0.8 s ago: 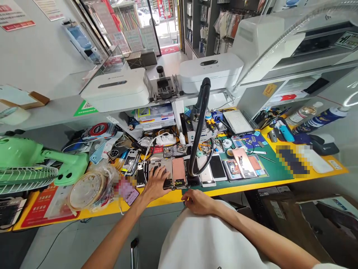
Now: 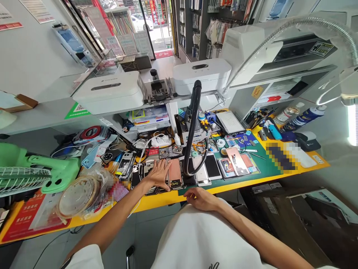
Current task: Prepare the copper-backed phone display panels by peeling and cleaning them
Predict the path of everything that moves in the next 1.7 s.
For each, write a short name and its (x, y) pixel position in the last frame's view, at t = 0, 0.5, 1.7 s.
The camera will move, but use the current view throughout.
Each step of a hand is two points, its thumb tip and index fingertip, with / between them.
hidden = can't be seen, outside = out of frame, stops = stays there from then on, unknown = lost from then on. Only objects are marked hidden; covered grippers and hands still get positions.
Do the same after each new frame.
left hand: (169, 178)/(171, 165) (176, 177)/(179, 165) (178, 175)/(179, 164)
right hand: (185, 200)/(185, 198) (181, 192)/(181, 186) (180, 191)/(181, 192)

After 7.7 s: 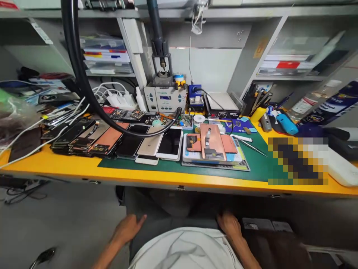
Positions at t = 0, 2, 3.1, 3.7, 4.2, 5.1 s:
right hand: (214, 215)/(217, 213) (272, 227)/(260, 228) (234, 137)/(233, 136) (233, 137)/(231, 136) (233, 136)/(229, 135) (234, 136)/(229, 134)

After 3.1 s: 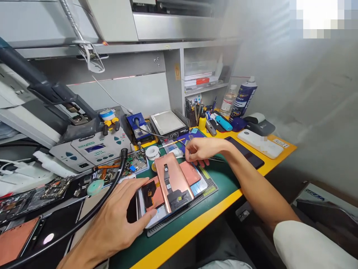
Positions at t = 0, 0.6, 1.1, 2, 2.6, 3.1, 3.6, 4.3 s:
left hand: (149, 207)/(149, 180) (147, 208)/(149, 182) (145, 209)/(146, 182) (145, 210)/(146, 182) (143, 211)/(146, 184) (148, 209)/(150, 183) (153, 210)/(152, 184) (145, 215)/(150, 187)

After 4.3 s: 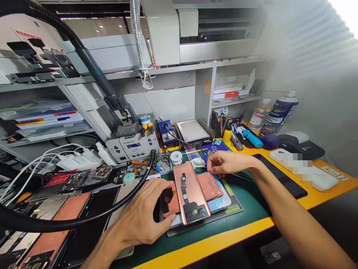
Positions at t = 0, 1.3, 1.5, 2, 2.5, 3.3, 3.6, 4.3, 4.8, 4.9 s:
shiny copper-backed display panel with black flex cable: (190, 193) (190, 190) (191, 189) (180, 179) (177, 187) (184, 196) (184, 195) (181, 195) stops
left hand: (168, 213)/(175, 188) (180, 215)/(189, 212) (179, 217)/(189, 213) (147, 192)/(158, 183) (166, 201)/(169, 178) (174, 206)/(181, 184) (174, 207)/(180, 184) (173, 206)/(175, 182) stops
right hand: (212, 174)/(211, 172) (187, 164)/(185, 159) (192, 162)/(187, 157) (207, 173)/(202, 167) (200, 185)/(199, 177) (207, 165)/(207, 167) (207, 165)/(208, 168) (211, 174)/(208, 172) (213, 174)/(209, 171) (216, 172)/(210, 169)

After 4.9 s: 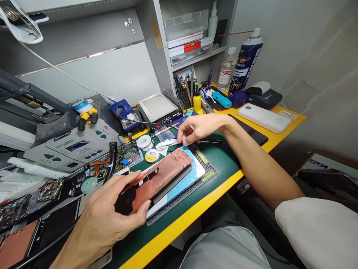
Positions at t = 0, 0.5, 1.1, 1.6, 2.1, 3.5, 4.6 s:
shiny copper-backed display panel with black flex cable: (152, 182) (151, 177) (155, 181) (151, 178) (142, 174) (134, 163) (135, 175)
matte reddish copper-backed display panel: (182, 158) (179, 156) (180, 160) (174, 159) (160, 154) hidden (157, 153)
left hand: (142, 198)/(142, 174) (141, 194)/(138, 172) (143, 200)/(144, 175) (142, 202)/(139, 171) (130, 196)/(132, 169) (107, 198)/(117, 170) (119, 203)/(117, 174)
right hand: (186, 147)/(181, 145) (185, 149)/(181, 146) (177, 157)/(174, 153) (167, 159)/(165, 150) (161, 149)/(153, 147) (156, 133)/(154, 135) (186, 179)/(176, 156)

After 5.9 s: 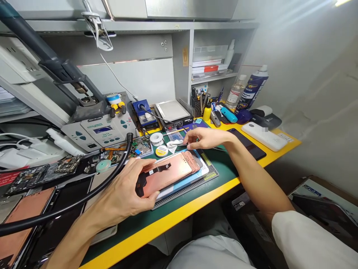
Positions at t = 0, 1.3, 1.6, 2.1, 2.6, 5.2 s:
shiny copper-backed display panel with black flex cable: (166, 173) (168, 173) (167, 173) (169, 171) (173, 169) (175, 170)
left hand: (153, 190)/(156, 163) (155, 187)/(161, 165) (156, 187)/(162, 163) (161, 182)/(166, 162) (167, 181)/(170, 161) unknown
right hand: (188, 149)/(185, 146) (189, 148)/(186, 146) (189, 148)/(186, 146) (190, 149)/(187, 145) (191, 141)/(190, 139) (187, 130)/(188, 138)

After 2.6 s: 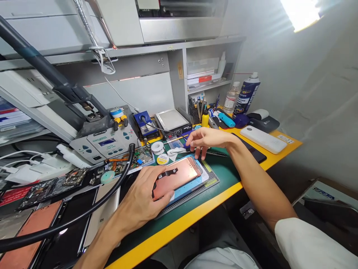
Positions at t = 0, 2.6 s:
right hand: (189, 149)/(188, 147) (184, 139)/(186, 146)

